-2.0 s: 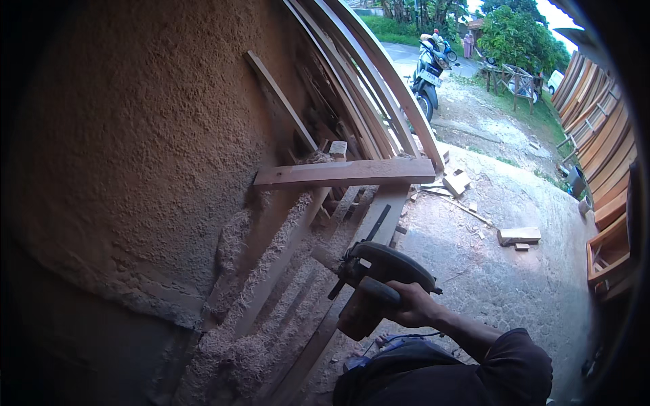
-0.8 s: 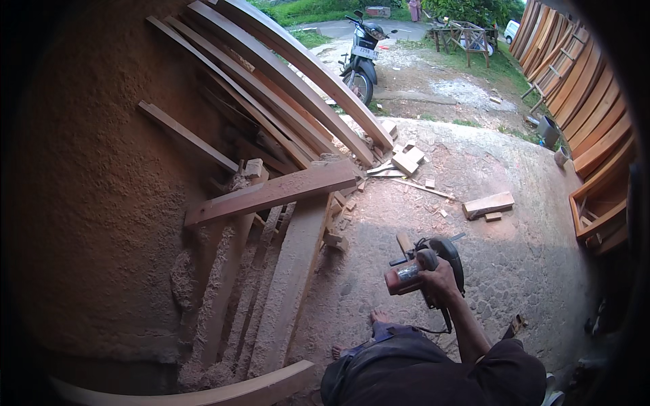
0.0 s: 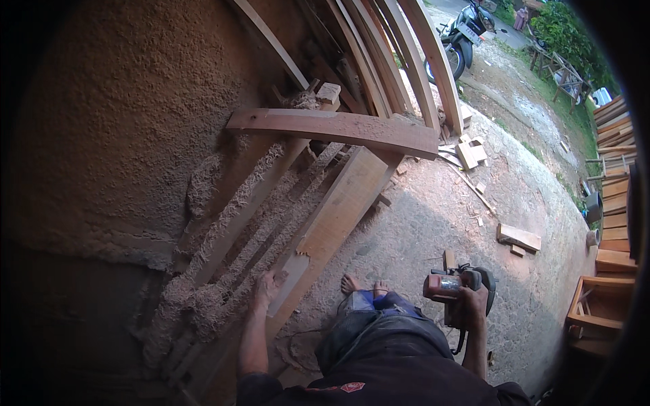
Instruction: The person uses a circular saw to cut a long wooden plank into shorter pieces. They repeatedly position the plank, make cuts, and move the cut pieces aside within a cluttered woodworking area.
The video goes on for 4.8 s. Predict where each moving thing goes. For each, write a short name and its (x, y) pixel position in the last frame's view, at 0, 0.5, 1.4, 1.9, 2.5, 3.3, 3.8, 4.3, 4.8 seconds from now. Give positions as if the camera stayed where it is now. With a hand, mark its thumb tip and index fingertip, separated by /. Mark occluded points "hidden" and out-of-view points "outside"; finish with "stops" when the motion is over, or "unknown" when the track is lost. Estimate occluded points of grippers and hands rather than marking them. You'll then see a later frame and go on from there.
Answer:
red and grey circular saw: (459, 289) (432, 273) (436, 260) (451, 206) (380, 184) (376, 190) (377, 192) (365, 204) (343, 234)
long wooden plank: (284, 286) (271, 311) (272, 316) (277, 311) (276, 294) (291, 283) (293, 280) (289, 285) (273, 304)
left hand: (290, 275)/(280, 270) (317, 292)/(295, 256) (273, 335)/(258, 323) (267, 336)/(250, 321) (335, 264)/(286, 253) (345, 254)/(308, 240) (346, 256)/(308, 243) (337, 268)/(303, 263) (309, 296)/(284, 288)
right hand: (461, 291)/(461, 278) (415, 269)/(412, 265) (432, 259)/(432, 248) (463, 220)/(465, 207) (420, 180)/(398, 176) (402, 177)/(384, 180) (407, 177)/(390, 179) (398, 188)/(381, 192) (374, 218)/(353, 226)

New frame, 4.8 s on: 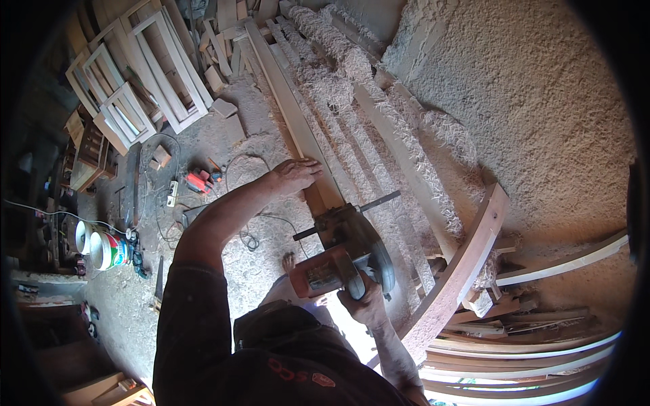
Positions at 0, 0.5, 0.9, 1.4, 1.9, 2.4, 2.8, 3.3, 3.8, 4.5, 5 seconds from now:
red and grey circular saw: (343, 256) (322, 209) (308, 176) (293, 143) (284, 122) (275, 104) (270, 90) (262, 73) (256, 55) (248, 39) (246, 31)
long wooden plank: (309, 152) (307, 149) (300, 189) stops
left hand: (300, 190)/(320, 171) (287, 164)/(293, 139) (314, 277)/(321, 257) (287, 222)/(291, 219) (243, 136)/(254, 149) (233, 114)/(243, 129) (230, 102)/(239, 116) (230, 85)/(236, 95) (228, 67)/(233, 77) (225, 49)/(230, 58) (225, 41)/(229, 50)
right hand: (341, 293)/(345, 269) (318, 237)/(323, 218) (300, 199)/(305, 182) (285, 161)/(290, 144) (269, 136)/(278, 122) (253, 110)/(267, 93) (248, 94)/(261, 78) (247, 78)/(256, 64) (243, 61)/(251, 49) (236, 41)/(245, 35) (238, 31)/(242, 30)

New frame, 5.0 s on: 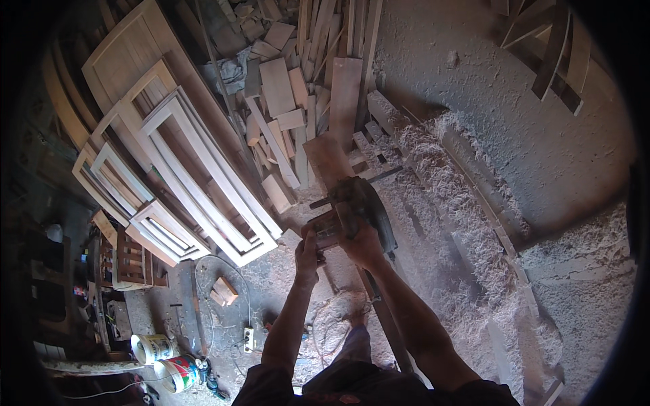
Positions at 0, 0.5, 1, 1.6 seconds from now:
red and grey circular saw: (349, 215) (334, 180) (275, 165) (277, 311)
left hand: (312, 231)/(320, 240) (297, 191)/(307, 201) (275, 238)/(291, 228) (324, 397)/(325, 390)
right hand: (340, 232)/(345, 220) (326, 188)/(331, 178) (275, 210)/(281, 185) (285, 326)/(283, 309)

